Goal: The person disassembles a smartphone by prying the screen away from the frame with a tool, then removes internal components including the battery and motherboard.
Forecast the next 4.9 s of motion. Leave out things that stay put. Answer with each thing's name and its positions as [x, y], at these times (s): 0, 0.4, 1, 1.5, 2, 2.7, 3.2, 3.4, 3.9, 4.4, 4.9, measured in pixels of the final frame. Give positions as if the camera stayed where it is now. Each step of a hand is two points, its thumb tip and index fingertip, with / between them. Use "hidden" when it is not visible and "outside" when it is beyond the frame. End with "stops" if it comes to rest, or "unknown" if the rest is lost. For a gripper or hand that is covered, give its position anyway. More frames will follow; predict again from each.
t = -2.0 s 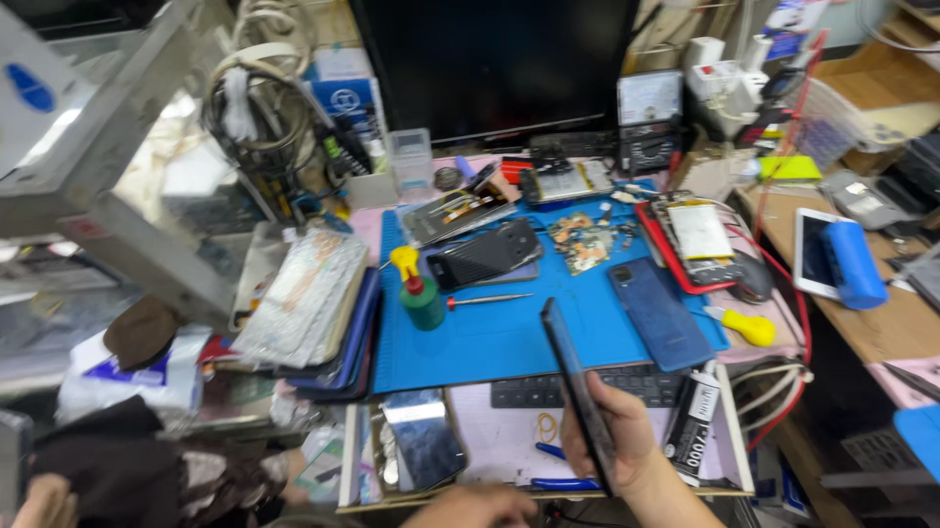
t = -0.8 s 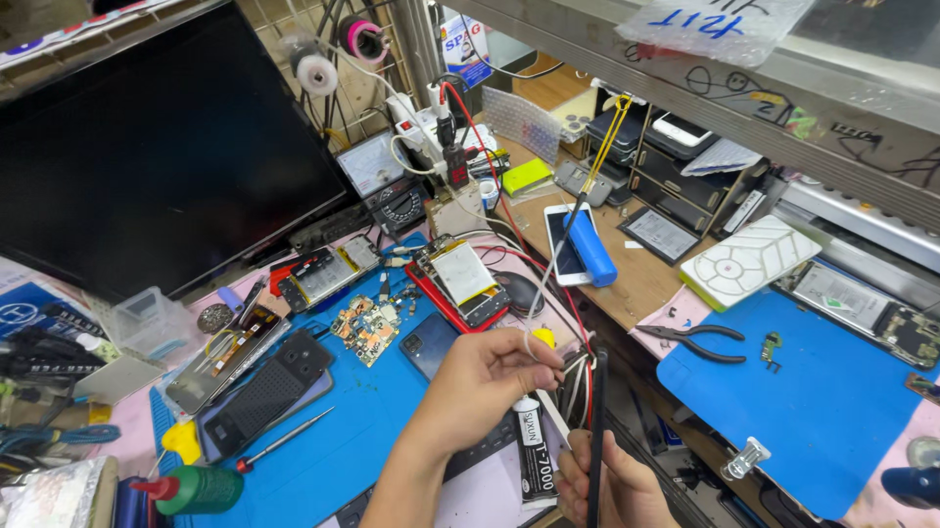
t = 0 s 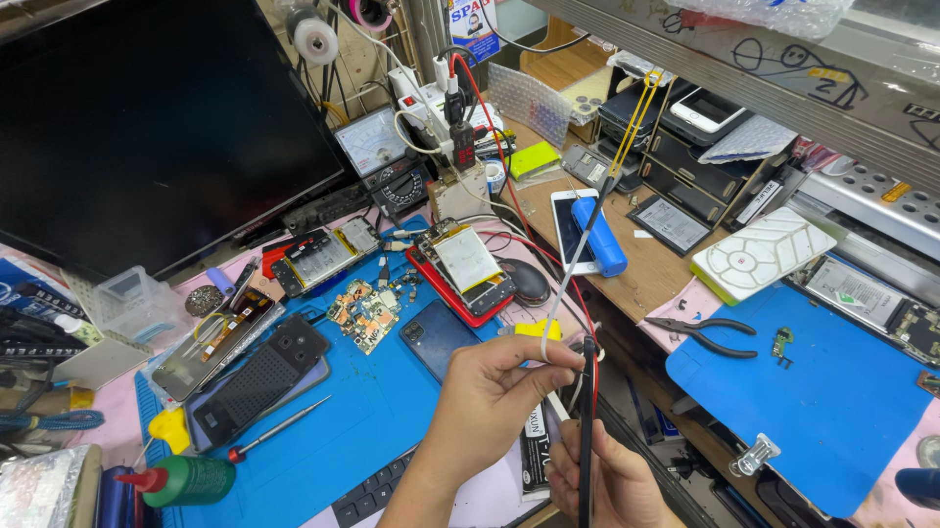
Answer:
black smartphone with shattered screen: [586, 433] [577, 431] [518, 445] [424, 458] [432, 462] outside [317, 527] [313, 525] outside outside [310, 522]
SIM ejector pin on a grey elastic tether: [577, 257] [583, 266] [616, 219] stops
small SIM card tray: hidden hidden hidden [373, 425] [339, 386] [324, 407] stops
left hand: [568, 377]/[575, 361] [557, 372]/[561, 356] [465, 415]/[464, 398] [361, 419]/[359, 425] [322, 400]/[322, 399] outside outside/[319, 523] outside/[310, 523] outside outside outside
right hand: [602, 422]/[581, 457] [590, 420]/[564, 433] [520, 451]/[508, 434] [425, 466]/[417, 457] [430, 472]/[422, 463] [436, 495]/[419, 466] outside outside outside outside outside

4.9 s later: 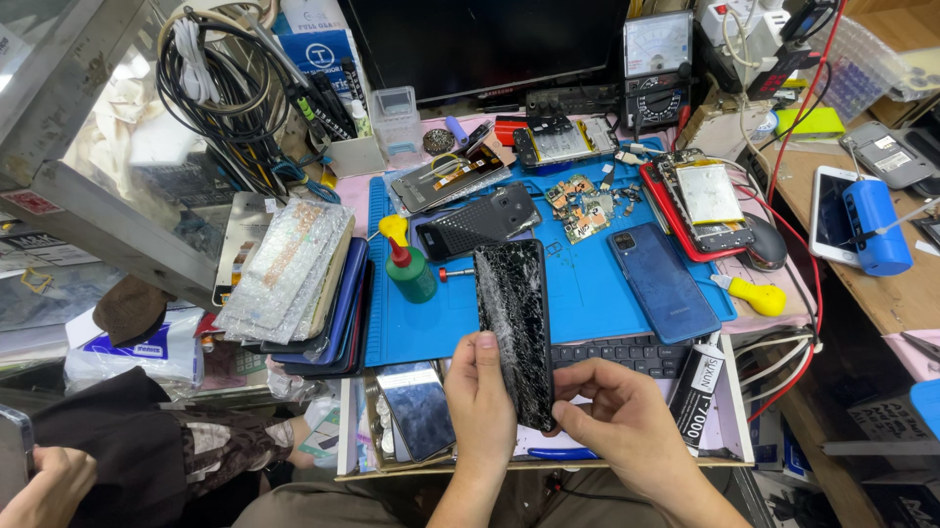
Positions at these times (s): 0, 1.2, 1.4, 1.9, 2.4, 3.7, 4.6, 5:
black smartphone with shattered screen: [515, 333] [529, 364] [544, 390] [528, 389] [520, 404] [515, 445] [509, 470] [524, 486]
left hand: [485, 337]/[508, 342] [496, 363]/[517, 369] [507, 391]/[520, 387] [476, 371]/[491, 410] [468, 378]/[474, 413] [485, 405]/[474, 414] [517, 435]/[466, 425] [542, 447]/[502, 431]
right hand: [558, 411]/[551, 384] [559, 378]/[561, 304] [590, 334]/[580, 287] [589, 369]/[582, 344] [581, 405]/[563, 367] [575, 424]/[553, 401] [583, 482]/[532, 435] [544, 465]/[524, 428]

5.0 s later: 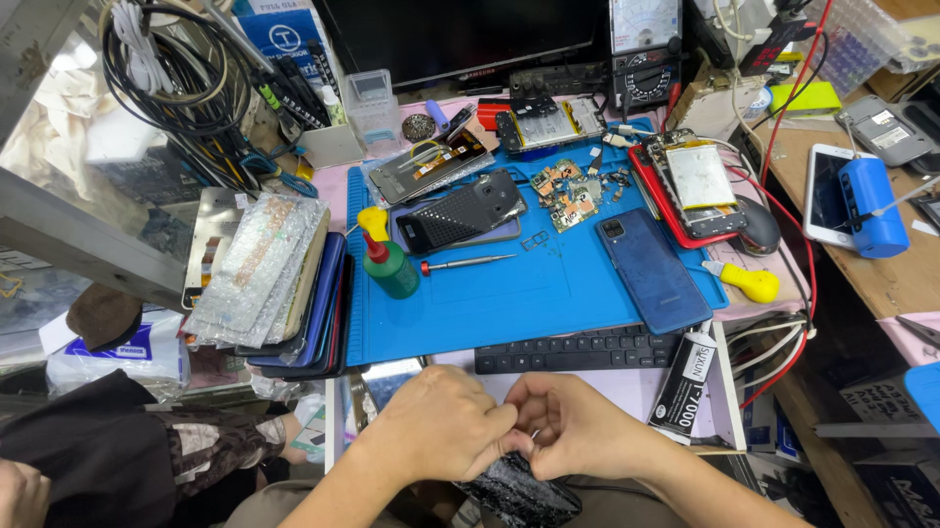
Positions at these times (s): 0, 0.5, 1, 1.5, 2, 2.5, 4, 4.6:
black smartphone with shattered screen: [508, 484] [487, 395] [505, 424] [492, 425] [484, 425] [468, 447] [484, 378] [470, 376]
left hand: [526, 445]/[485, 429] [437, 346]/[447, 324] [452, 352]/[482, 341] [435, 369]/[472, 351] [428, 370]/[467, 381] [451, 338]/[487, 380] [407, 325]/[462, 329] [392, 332]/[448, 336]
right hand: [528, 463]/[509, 424] [535, 416]/[526, 357] [532, 417]/[518, 333] [527, 408]/[506, 372] [522, 425]/[503, 393] [544, 421]/[520, 381] [532, 426]/[522, 390] [519, 427]/[514, 394]

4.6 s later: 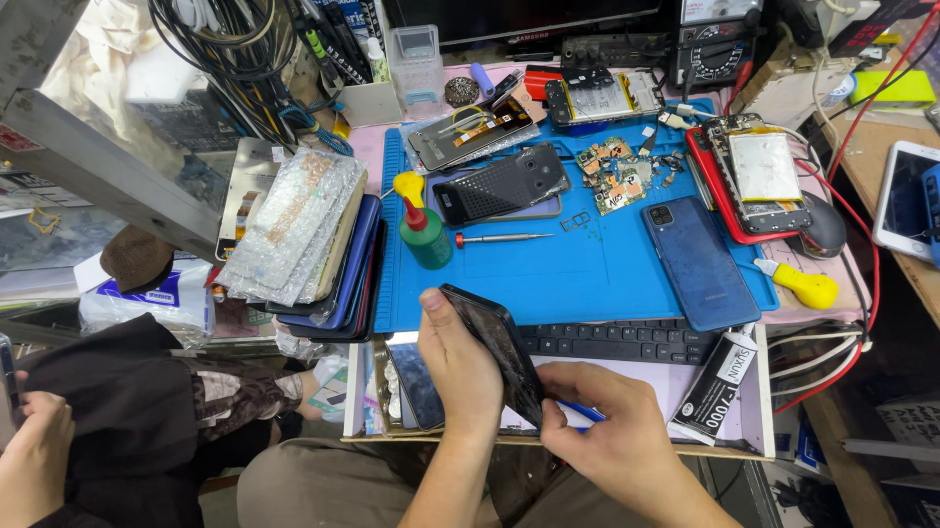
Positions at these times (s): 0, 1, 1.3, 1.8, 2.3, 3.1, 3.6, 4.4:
black smartphone with shattered screen: [501, 352] [455, 368] [442, 363] [524, 333] [496, 353] [503, 359] [493, 349] [491, 328]
yellow-handled pry tool: [803, 285] [803, 285] [803, 285] [803, 285] [803, 285] [803, 285] [801, 275] [655, 438]
left hand: [426, 298]/[481, 308] [366, 293]/[421, 313] [405, 305]/[423, 321] [445, 304]/[494, 287] [464, 285]/[490, 281] [474, 278]/[523, 271] [440, 290]/[481, 294] [458, 304]/[431, 269]
right hand: [546, 408]/[543, 375] [535, 438]/[512, 398] [535, 445]/[513, 405] [608, 387]/[603, 344] [578, 429]/[602, 416] [576, 463]/[597, 489] [812, 302]/[811, 263] [615, 427]/[604, 388]

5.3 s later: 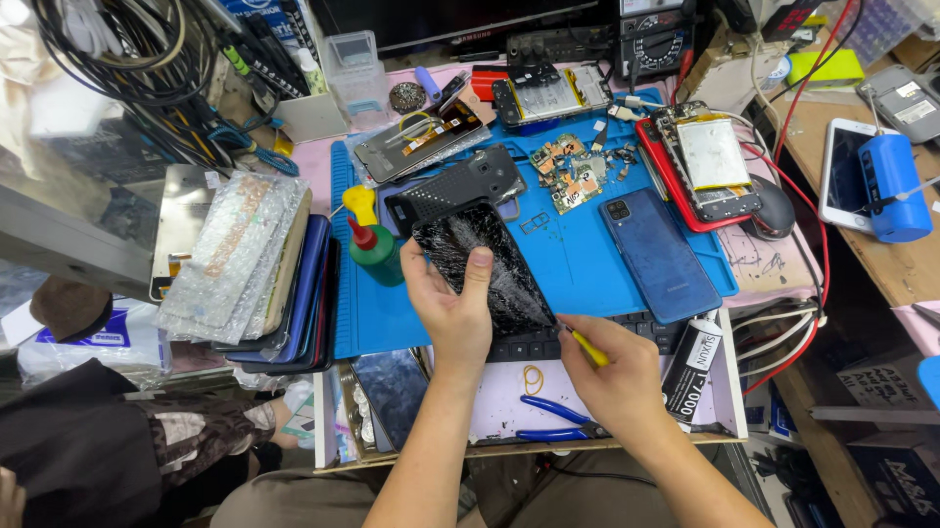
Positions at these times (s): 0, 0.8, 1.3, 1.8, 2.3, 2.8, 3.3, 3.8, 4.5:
black smartphone with shattered screen: [485, 270] [493, 254] [503, 256] [475, 276] [475, 284] [478, 310] [467, 302] [505, 281] [492, 291]
yellow-handled pry tool: [590, 348] [604, 334] [619, 336] [603, 348] [587, 361] [590, 353] [603, 368] [616, 383] [598, 346]
left hand: [485, 249]/[444, 227] [463, 244]/[426, 214] [480, 228]/[439, 199] [533, 279]/[402, 249] [538, 296]/[407, 271] [557, 311]/[423, 272] [546, 308]/[440, 259] [564, 319]/[469, 238] [565, 313]/[460, 251]
right hand: [565, 334]/[565, 313] [583, 323]/[582, 290] [592, 325]/[587, 290] [576, 335]/[575, 297] [559, 343]/[568, 304] [565, 330]/[564, 310] [561, 338]/[556, 315] [586, 340]/[576, 326] [574, 329]/[579, 306]

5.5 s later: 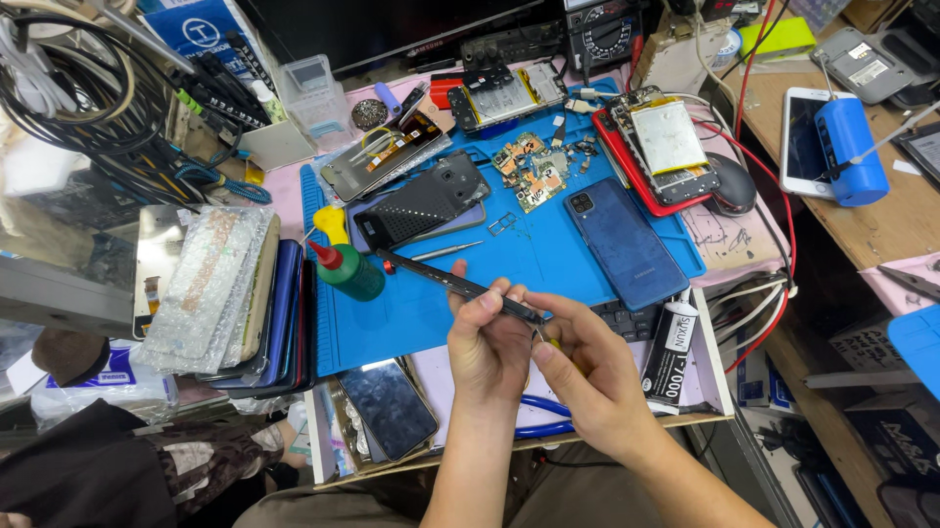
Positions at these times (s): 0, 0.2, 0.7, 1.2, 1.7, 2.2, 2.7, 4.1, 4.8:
black smartphone with shattered screen: [463, 286] [459, 286] [452, 289] [443, 291] [425, 316] [439, 306] [441, 316] [475, 327] [470, 331]
yellow-handled pry tool: [549, 348] [553, 367] [557, 373] [580, 399] [562, 358] [552, 362] [553, 367] [568, 379] [565, 416]
left hand: [492, 300]/[464, 262] [493, 303]/[458, 257] [493, 313]/[454, 244] [501, 325]/[437, 243] [510, 340]/[395, 257] [481, 338]/[439, 250] [453, 353]/[448, 254] [518, 344]/[497, 332] [507, 350]/[472, 331]
right hand: [539, 351]/[532, 303] [543, 348]/[529, 305] [546, 358]/[525, 317] [554, 363]/[525, 327] [546, 365]/[532, 327] [543, 370]/[530, 328] [546, 374]/[537, 334] [533, 379]/[519, 342] [528, 367]/[504, 331]

